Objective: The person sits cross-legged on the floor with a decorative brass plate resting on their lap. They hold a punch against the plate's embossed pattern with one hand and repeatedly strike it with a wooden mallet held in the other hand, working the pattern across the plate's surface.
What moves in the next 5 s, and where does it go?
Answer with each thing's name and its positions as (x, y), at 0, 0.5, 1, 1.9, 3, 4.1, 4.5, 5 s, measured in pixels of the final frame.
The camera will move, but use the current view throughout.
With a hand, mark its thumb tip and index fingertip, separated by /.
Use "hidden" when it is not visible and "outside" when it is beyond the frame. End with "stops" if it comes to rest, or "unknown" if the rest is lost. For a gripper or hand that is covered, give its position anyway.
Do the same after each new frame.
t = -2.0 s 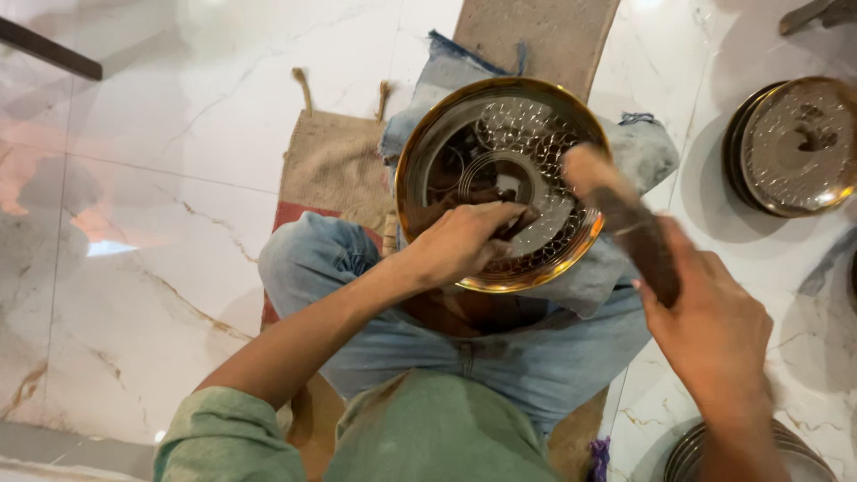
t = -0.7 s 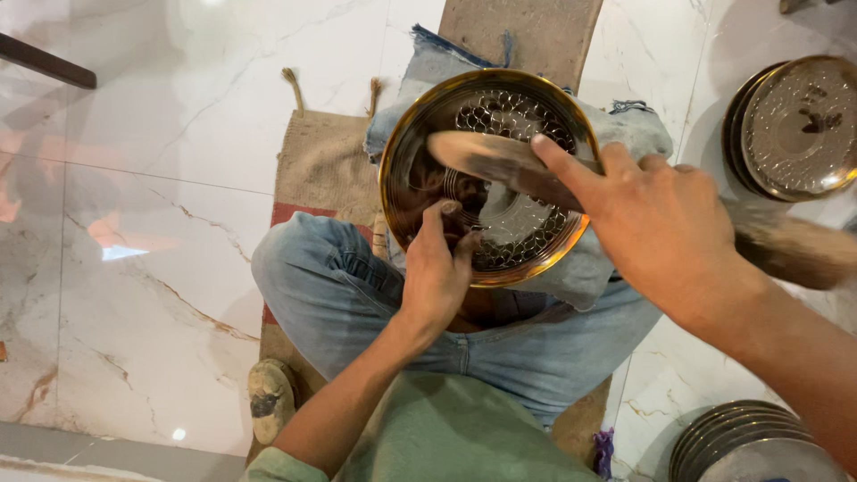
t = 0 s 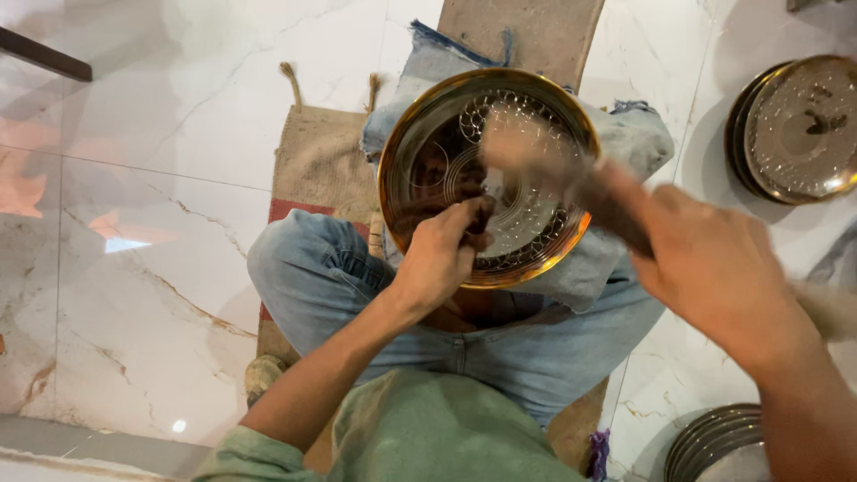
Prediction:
wooden mallet: (649, 225) (672, 327) (803, 271) outside outside outside outside outside
metal punch: (477, 218) (568, 272) (574, 238) (571, 233) (725, 234) (647, 249) (654, 228) (648, 233)
embossed brass plate: (489, 178) (536, 193) (571, 189) (620, 173) (775, 172) (800, 181) (798, 187) (787, 187)
left hand: (477, 243)/(490, 207) (544, 284)/(575, 260) (573, 264)/(590, 223) (592, 249)/(571, 223) (760, 261)/(729, 225) (680, 257)/(660, 228) (681, 241)/(654, 200) (679, 245)/(649, 208)
right hand: (632, 248)/(602, 172) (617, 349)/(669, 308) (709, 301)/(799, 249) (806, 192)/outside outside outside outside outside

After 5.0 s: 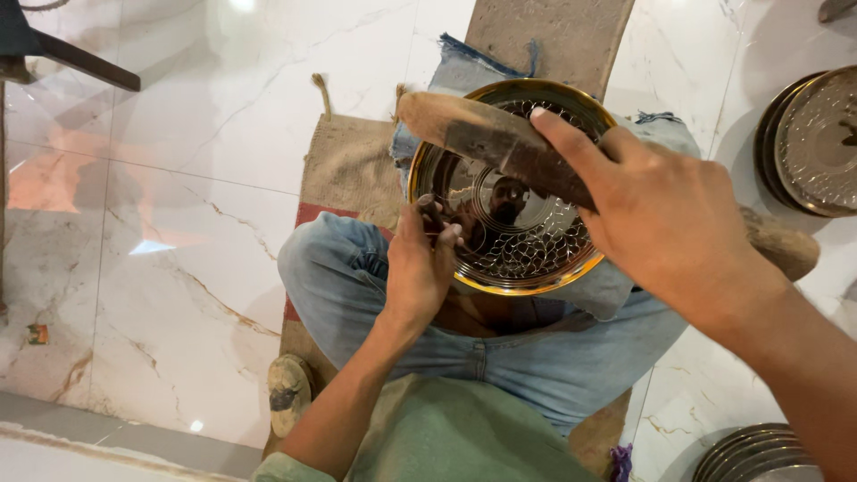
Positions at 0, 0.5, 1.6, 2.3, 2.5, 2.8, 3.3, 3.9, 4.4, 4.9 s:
wooden mallet: (596, 181) (626, 205) (627, 218) (574, 197) (507, 169) (639, 195) (625, 197) (592, 319) (614, 233) (777, 263)
metal punch: (431, 218) (444, 224) (458, 216) (430, 247) (429, 246) (441, 245) (489, 221) (529, 264) (449, 211) (486, 216)
left hand: (452, 227)/(431, 202) (465, 226)/(455, 215) (467, 233)/(462, 209) (459, 243)/(437, 239) (458, 243)/(437, 241) (462, 236)/(452, 233) (495, 239)/(491, 221) (508, 278)/(532, 264) (479, 204)/(466, 185) (513, 230)/(492, 199)
right hand: (587, 206)/(553, 117) (601, 215)/(534, 148) (615, 247)/(575, 169) (545, 196)/(471, 143) (506, 207)/(477, 101) (558, 204)/(471, 163) (621, 228)/(628, 140) (587, 340)/(622, 297) (573, 247)/(622, 214) (649, 238)/(688, 220)

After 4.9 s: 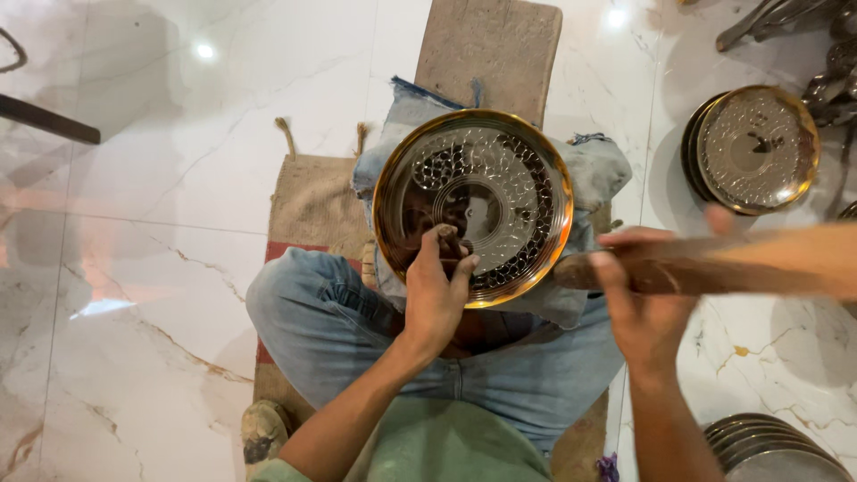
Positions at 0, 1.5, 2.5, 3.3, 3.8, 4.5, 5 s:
wooden mallet: (710, 265) (603, 378) (617, 298) (566, 166) (640, 243) (594, 362) (596, 339)
metal punch: (449, 245) (528, 292) (516, 246) (448, 239) (492, 227) (529, 265) (529, 265)
embossed brass plate: (473, 209) (481, 207) (488, 199) (476, 202) stops
left hand: (475, 256)/(453, 228) (503, 302)/(528, 297) (508, 263)/(532, 238) (472, 241)/(452, 234) (498, 246)/(505, 213) (516, 281)/(553, 268) (512, 274)/(545, 268)
right hand: (599, 252)/(629, 233) (575, 374)/(625, 353) (597, 336)/(634, 268) (561, 211)/(600, 107) (637, 270)/(633, 204) (566, 365)/(625, 339) (564, 348)/(623, 314)

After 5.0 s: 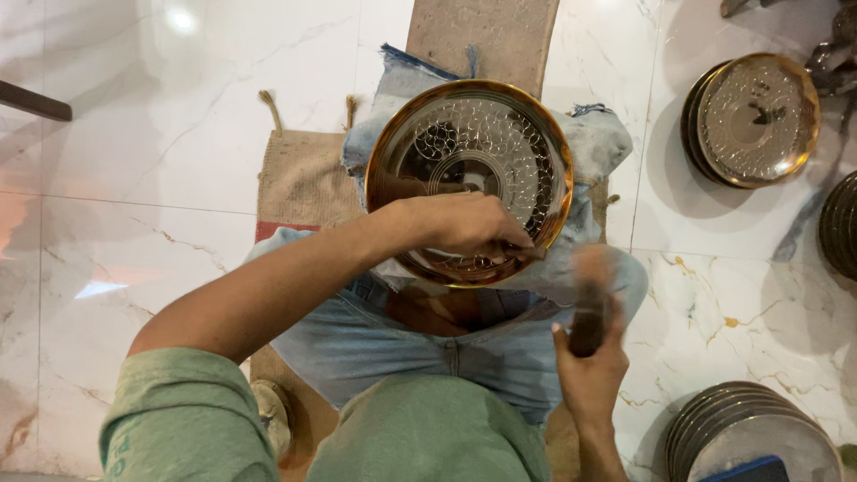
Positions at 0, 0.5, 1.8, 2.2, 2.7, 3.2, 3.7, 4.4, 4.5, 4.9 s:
wooden mallet: (587, 324) (607, 256) (621, 251) (598, 318) (604, 299) (646, 183) (630, 190) (653, 205) (607, 262) (602, 310)
metal punch: (520, 252) (497, 212) (501, 220) (521, 225) (524, 227) (484, 194) (438, 206) (492, 205) (509, 214) (516, 211)
left hand: (501, 261)/(535, 254) (491, 230)/(504, 208) (497, 237)/(517, 209) (495, 242)/(525, 216) (506, 243)/(539, 223) (487, 216)/(490, 181) (461, 205)/(443, 195) (487, 220)/(503, 191) (497, 228)/(520, 207) (497, 230)/(532, 206)
right hand: (554, 333)/(614, 299) (604, 279)/(606, 209) (596, 271)/(643, 212) (559, 329)/(624, 299) (565, 308)/(625, 275) (613, 240)/(624, 163) (600, 180)/(571, 119) (606, 254)/(634, 193) (595, 289)/(632, 230) (564, 328)/(622, 297)

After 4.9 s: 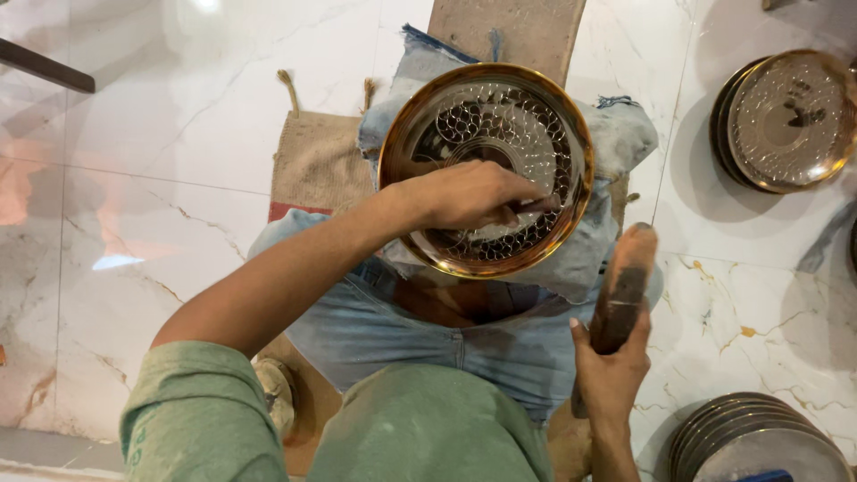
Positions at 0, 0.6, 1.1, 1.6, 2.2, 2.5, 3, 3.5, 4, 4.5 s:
wooden mallet: (616, 311) (637, 227) (640, 171) (661, 96) (657, 245) (627, 250) (626, 206) (710, 240) (649, 304) (687, 320)
metal punch: (532, 205) (522, 187) (486, 186) (462, 182) (516, 185) (527, 195) (418, 157) (599, 310) (507, 229) (449, 178)
left hand: (511, 223)/(549, 201) (510, 206)/(534, 178) (494, 204)/(495, 168) (481, 191)/(462, 166) (510, 207)/(539, 176) (502, 213)/(536, 195) (449, 159)/(436, 143) (526, 355)/(563, 334) (469, 478)/(515, 444) (471, 190)/(465, 157)
right hand: (575, 327)/(637, 298) (618, 252)/(653, 187) (617, 197)/(660, 106) (600, 170)/(635, 71) (622, 266)/(693, 212) (617, 262)/(646, 211) (599, 228)/(653, 156) (634, 252)/(723, 235) (597, 310)/(661, 291) (611, 308)/(680, 295)

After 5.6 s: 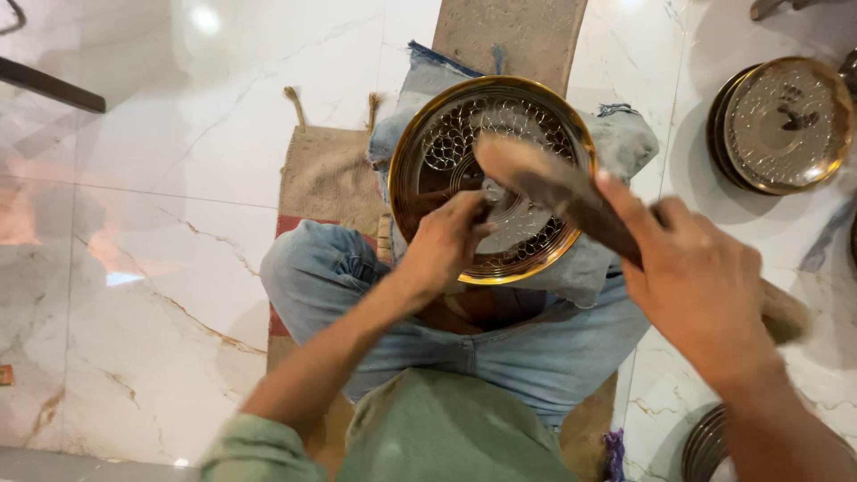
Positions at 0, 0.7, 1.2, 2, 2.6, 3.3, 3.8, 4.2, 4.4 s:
wooden mallet: (623, 230) (614, 225) (635, 314) (650, 251) (640, 204) (604, 195) (596, 181) (633, 272) (626, 288)
metal punch: (482, 205) (472, 208) (532, 206) (528, 207) (455, 218) (444, 218) (473, 194) (519, 212) (536, 226)
left hand: (490, 226)/(487, 199) (475, 221)/(479, 207) (519, 233)/(546, 201) (515, 229)/(537, 201) (473, 214)/(459, 206) (467, 215)/(446, 199) (487, 211)/(481, 190) (513, 235)/(535, 210) (522, 243)/(546, 222)
right hand: (627, 265)/(608, 182) (615, 247)/(589, 158) (587, 329)/(650, 299) (617, 281)/(675, 225) (598, 202)/(504, 152) (590, 190)/(508, 142) (611, 223)/(589, 132) (620, 290)/(638, 238) (606, 310)/(649, 263)

